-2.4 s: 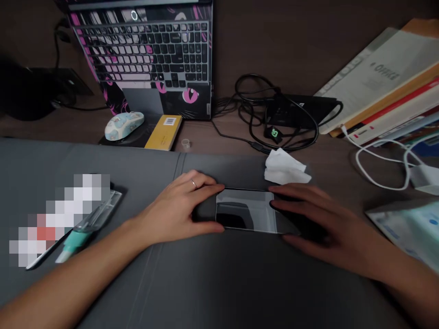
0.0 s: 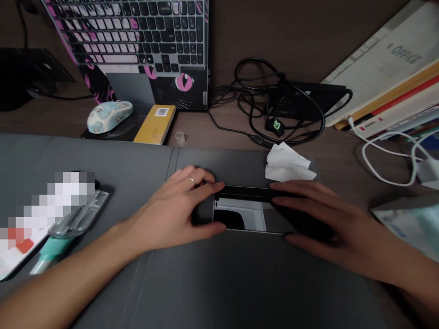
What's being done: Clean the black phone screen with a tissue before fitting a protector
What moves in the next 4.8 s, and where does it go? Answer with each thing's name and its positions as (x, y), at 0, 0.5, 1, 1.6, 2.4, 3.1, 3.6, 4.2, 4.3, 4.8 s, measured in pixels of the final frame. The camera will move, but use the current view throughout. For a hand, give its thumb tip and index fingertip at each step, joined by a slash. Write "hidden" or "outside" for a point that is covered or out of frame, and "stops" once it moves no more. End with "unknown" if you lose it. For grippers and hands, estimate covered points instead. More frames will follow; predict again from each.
folded white tissue: (287, 164) (287, 164) (287, 164) (287, 164) (287, 164) (287, 164) (286, 165) (260, 214) (264, 219) (242, 213)
left hand: (221, 223)/(226, 185) (221, 223)/(225, 185) (220, 222)/(226, 188) (221, 224)/(224, 187) (222, 225)/(225, 186) (222, 228)/(224, 189) (222, 230)/(226, 188) (222, 231)/(229, 191) stops
right hand: (288, 232)/(271, 201) (295, 248)/(286, 207) (296, 260)/(289, 218) (287, 257)/(280, 213) (259, 256)/(249, 208) (261, 249)/(256, 210) (299, 169)/(294, 151) (279, 216)/(264, 208) (279, 223)/(261, 212) (254, 240)/(241, 221)

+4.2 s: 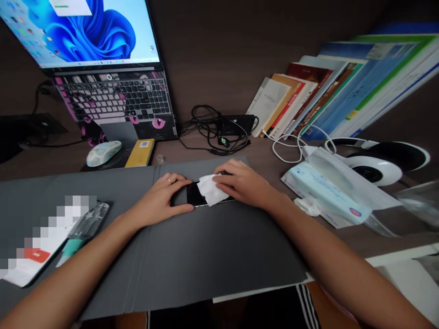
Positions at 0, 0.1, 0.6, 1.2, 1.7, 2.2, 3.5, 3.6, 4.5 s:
folded white tissue: (213, 189) (214, 190) (204, 193) (201, 191) (201, 190) (201, 192) (204, 192) (200, 193) (211, 193)
right hand: (218, 184)/(215, 186) (217, 186)/(212, 187) (210, 203)/(204, 197) (205, 207)/(198, 198) (201, 214)/(198, 203) (201, 217)/(199, 200) (201, 220)/(199, 200) (200, 223)/(195, 200) (207, 200)/(208, 196)

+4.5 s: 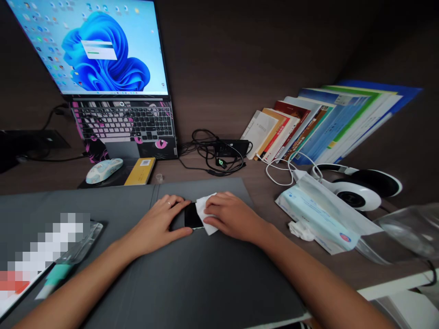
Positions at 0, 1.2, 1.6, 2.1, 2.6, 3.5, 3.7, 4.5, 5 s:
folded white tissue: (207, 213) (222, 206) (206, 220) (211, 214) (212, 209) (200, 218) (203, 221) (196, 216) (201, 211)
right hand: (203, 220)/(204, 217) (216, 208)/(219, 210) (202, 226)/(201, 220) (203, 226)/(205, 217) (204, 223)/(209, 216) (199, 237)/(196, 221) (197, 233)/(196, 220) (194, 239)/(190, 215) (199, 227)/(197, 214)

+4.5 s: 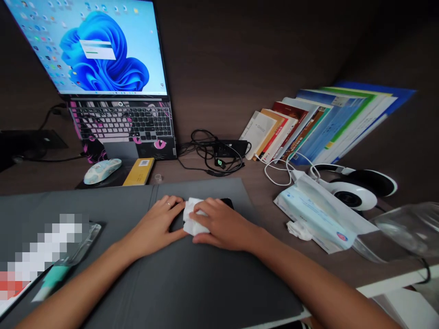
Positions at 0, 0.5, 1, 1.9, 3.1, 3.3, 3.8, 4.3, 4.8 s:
folded white tissue: (195, 217) (201, 211) (207, 207) (188, 212) (190, 204) (209, 201) (209, 212) (203, 222) (214, 234)
right hand: (194, 240)/(190, 216) (198, 227)/(196, 215) (207, 214)/(204, 210) (187, 209)/(188, 213) (187, 203)/(190, 206) (204, 201)/(209, 206) (207, 214)/(211, 220) (203, 227)/(204, 225) (201, 237)/(203, 233)

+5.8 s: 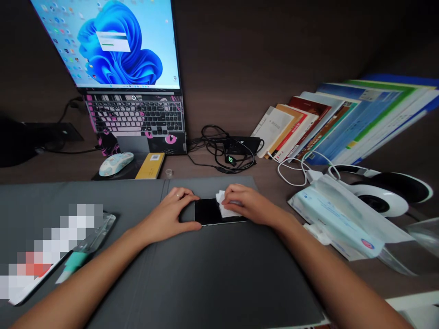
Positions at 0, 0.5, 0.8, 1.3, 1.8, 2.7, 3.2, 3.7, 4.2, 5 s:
folded white tissue: (226, 204) (223, 208) (226, 207) (220, 207) (218, 206) (217, 209) (240, 215) (230, 186) stops
left hand: (200, 223)/(201, 200) (200, 223)/(201, 201) (199, 223)/(202, 201) (200, 223)/(202, 201) (199, 223)/(202, 200) (199, 224)/(202, 201) (200, 224)/(201, 199) (200, 224)/(202, 200) (199, 224)/(202, 200) (190, 227)/(200, 192)
right hand: (223, 207)/(221, 210) (221, 210)/(219, 214) (220, 210)/(217, 214) (218, 208)/(218, 212) (220, 203)/(221, 208) (218, 207)/(219, 213) (234, 212)/(236, 216) (226, 191)/(223, 177) (221, 200)/(219, 196) (198, 228)/(194, 203)

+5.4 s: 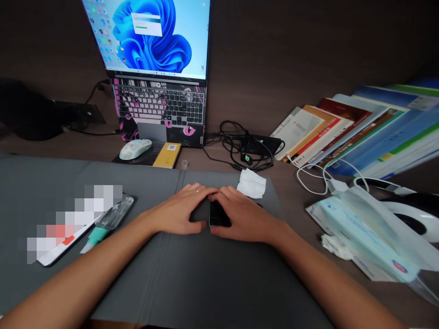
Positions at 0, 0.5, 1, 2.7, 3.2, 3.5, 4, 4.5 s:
clear black-edged screen protector: hidden hidden (233, 214) (210, 182) stops
folded white tissue: (251, 184) (251, 184) (251, 184) (232, 212) (225, 209) (230, 208) (228, 217) (237, 230)
left hand: (202, 222)/(222, 191) (200, 216)/(221, 190) (206, 220)/(221, 191) (219, 214)/(222, 181) (220, 205)/(220, 208) (217, 199)/(216, 206) (216, 213)/(222, 214) (218, 225)/(230, 220)
right hand: (212, 231)/(212, 205) (208, 234)/(211, 204) (219, 228)/(218, 196) (235, 210)/(230, 208) (232, 216)/(223, 205) (237, 203)/(233, 207) (241, 213)/(228, 215) (242, 222)/(237, 215)

